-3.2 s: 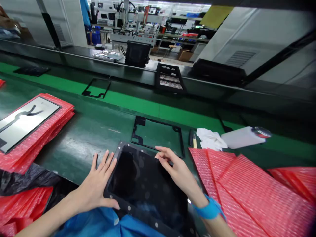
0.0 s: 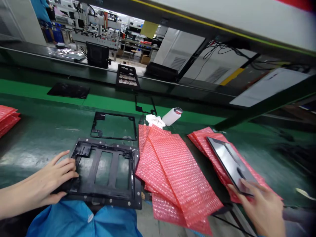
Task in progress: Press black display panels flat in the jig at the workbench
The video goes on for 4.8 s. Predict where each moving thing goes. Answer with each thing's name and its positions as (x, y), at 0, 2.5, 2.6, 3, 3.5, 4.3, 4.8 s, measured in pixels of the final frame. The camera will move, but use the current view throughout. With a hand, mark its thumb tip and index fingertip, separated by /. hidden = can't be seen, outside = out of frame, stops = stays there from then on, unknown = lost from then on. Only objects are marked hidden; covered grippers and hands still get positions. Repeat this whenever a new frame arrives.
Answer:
black display panel: hidden (115, 168) (115, 169) (116, 167) (114, 167) (102, 169) (102, 171)
left hand: (64, 184)/(81, 177) (72, 164)/(81, 151) (71, 163)/(80, 151) (73, 169)/(80, 151) (73, 171)/(79, 151) (76, 155)/(80, 146) (84, 158)/(85, 138)

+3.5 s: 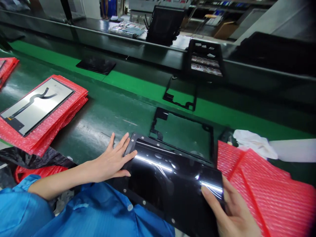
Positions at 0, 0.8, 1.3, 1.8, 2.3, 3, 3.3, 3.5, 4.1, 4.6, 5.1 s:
black display panel: (173, 186) (152, 176) (153, 179) (151, 182) (153, 177) (147, 176) (150, 173) (154, 178) (154, 175) (154, 175) (165, 187)
left hand: (128, 171)/(137, 152) (132, 154)/(135, 145) (140, 161)/(145, 139) (136, 154)/(146, 140) (136, 155)/(142, 140) (125, 174)/(135, 154) (129, 173)/(137, 154) (155, 181)/(167, 163) (238, 203)/(253, 205) (249, 174)/(264, 173) (139, 186)/(139, 159)

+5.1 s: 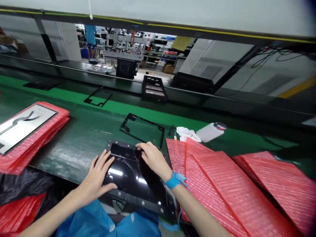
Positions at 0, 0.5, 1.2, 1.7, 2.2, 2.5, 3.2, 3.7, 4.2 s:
black display panel: (136, 176) (135, 175) (138, 161) (119, 93) (109, 95) stops
black plastic frame: (143, 130) (143, 130) (143, 130) (143, 130) (142, 132) (143, 124) (137, 177) (137, 178) (132, 175)
black plastic frame: (98, 97) (98, 97) (98, 97) (98, 97) (83, 92) (87, 91) (106, 127) (104, 128) (104, 128)
red bubble wrap bag: (281, 191) (281, 191) (281, 191) (281, 191) (281, 191) (281, 191) (281, 191) (281, 191) outside
left hand: (115, 179)/(114, 156) (117, 182)/(108, 155) (110, 154)/(113, 151) (112, 88)/(111, 89) (86, 96)/(83, 94) (90, 96)/(87, 94) (89, 135)/(92, 131) (108, 167)/(115, 153) (104, 165)/(107, 149)
right hand: (146, 152)/(137, 147) (143, 151)/(138, 149) (157, 141)/(157, 138) (140, 139)/(137, 133) (127, 133)/(124, 129) (129, 131)/(124, 124) (119, 185)/(113, 172) (112, 186)/(108, 174) (285, 223)/(296, 221)

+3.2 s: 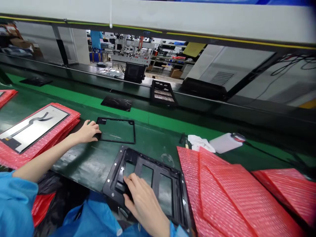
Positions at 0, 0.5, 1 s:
black plastic frame: (148, 186) (147, 187) (142, 183)
red bubble wrap bag: (291, 196) (291, 196) outside
left hand: (98, 138)/(101, 134) (119, 173)/(125, 159) (114, 170)/(116, 153)
right hand: (129, 193)/(123, 179) (122, 194)/(118, 180) outside

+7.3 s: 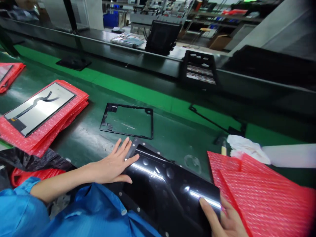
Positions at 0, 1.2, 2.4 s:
black display panel: (170, 196) (157, 186) (159, 186)
left hand: (130, 180)/(140, 155) (138, 161)/(144, 142) (129, 180)/(134, 159)
right hand: (202, 198)/(214, 190) (211, 212)/(194, 187) (200, 227)/(211, 206)

